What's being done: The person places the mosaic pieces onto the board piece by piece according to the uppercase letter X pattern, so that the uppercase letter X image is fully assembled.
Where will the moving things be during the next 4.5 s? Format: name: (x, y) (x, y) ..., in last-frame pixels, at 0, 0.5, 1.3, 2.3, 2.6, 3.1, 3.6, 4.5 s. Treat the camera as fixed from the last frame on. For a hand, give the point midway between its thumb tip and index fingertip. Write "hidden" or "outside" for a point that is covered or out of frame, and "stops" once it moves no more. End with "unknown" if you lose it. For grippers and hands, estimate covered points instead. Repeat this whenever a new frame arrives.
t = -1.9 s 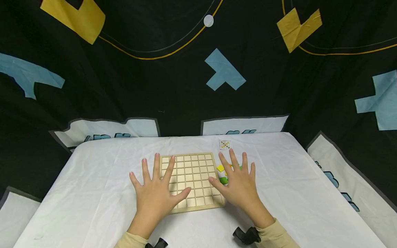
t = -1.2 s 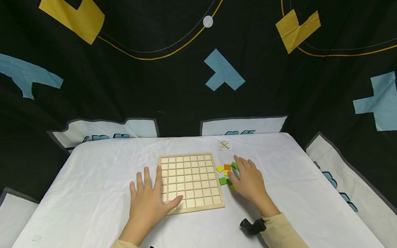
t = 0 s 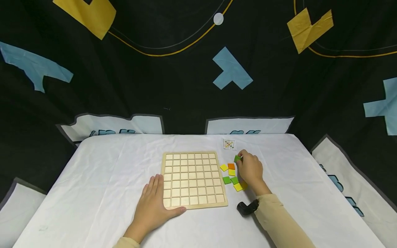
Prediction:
green square mosaic tile: (238, 159) (203, 158) (176, 161) stops
green square mosaic tile: (245, 169) (245, 169) (245, 169) (245, 169) (245, 169) (245, 169) (244, 166) (192, 164)
right hand: (232, 158) (199, 156) (173, 159) (180, 161) (200, 161) (241, 165) (238, 165) (187, 162)

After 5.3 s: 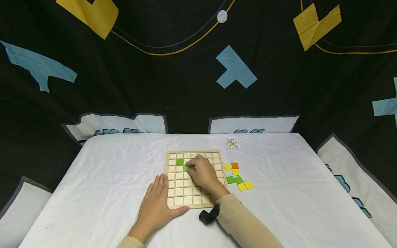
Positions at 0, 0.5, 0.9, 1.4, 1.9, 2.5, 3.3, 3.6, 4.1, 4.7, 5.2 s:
orange square mosaic tile: (235, 166) (235, 166) (235, 166) (235, 165) (219, 161) (196, 173) stops
green square mosaic tile: (231, 180) (231, 180) (231, 180) (231, 180) (231, 180) (231, 180) (231, 180) (231, 180) (231, 179) (224, 174) (204, 180)
right hand: (182, 166) (190, 166) (220, 160) (230, 164) (216, 159) (192, 170) (193, 175) (209, 172) (224, 178) (218, 174) (198, 179)

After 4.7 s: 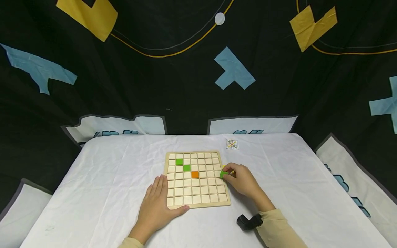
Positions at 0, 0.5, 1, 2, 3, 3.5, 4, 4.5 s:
green square mosaic tile: (223, 174) (204, 180) stops
green square mosaic tile: (238, 180) (238, 180) (238, 180) (239, 179) (215, 185) (212, 188) stops
right hand: (217, 174) (198, 179) (198, 181) (232, 179) (211, 183) (206, 187) (206, 189) (219, 168)

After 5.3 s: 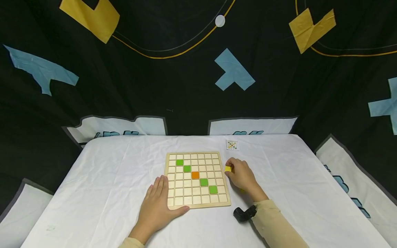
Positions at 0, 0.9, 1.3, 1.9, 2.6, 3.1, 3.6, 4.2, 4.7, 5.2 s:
yellow square mosaic tile: (228, 169) (209, 160) stops
yellow square mosaic tile: (235, 173) (235, 173) (235, 173) (235, 173) (235, 172) (235, 172) (235, 173) (232, 171) (214, 166) (204, 167)
right hand: (221, 168) (202, 159) (202, 159) (202, 160) (214, 164) (224, 172) (229, 173) (226, 170) (210, 165) (200, 165)

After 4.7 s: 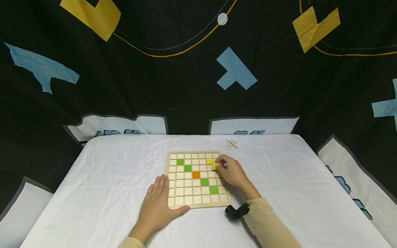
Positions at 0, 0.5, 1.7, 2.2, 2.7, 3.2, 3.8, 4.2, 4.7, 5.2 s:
yellow square mosaic tile: (215, 166) (205, 166) stops
yellow square mosaic tile: (244, 190) (244, 190) (244, 190) (244, 190) (244, 190) (242, 184) (204, 182) (190, 183) stops
right hand: (211, 164) (201, 164) (208, 168) (234, 172) (236, 183) (236, 183) (199, 180) (186, 181) (184, 181) (195, 187)

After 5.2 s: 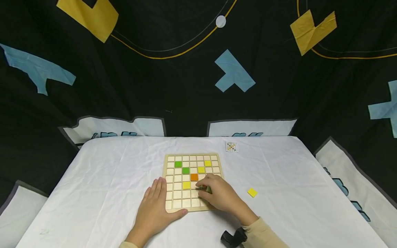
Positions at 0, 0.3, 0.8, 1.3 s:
yellow square mosaic tile: (252, 192) (252, 192) (252, 192) (237, 189)
right hand: (193, 189) (215, 185) (245, 188) (231, 188)

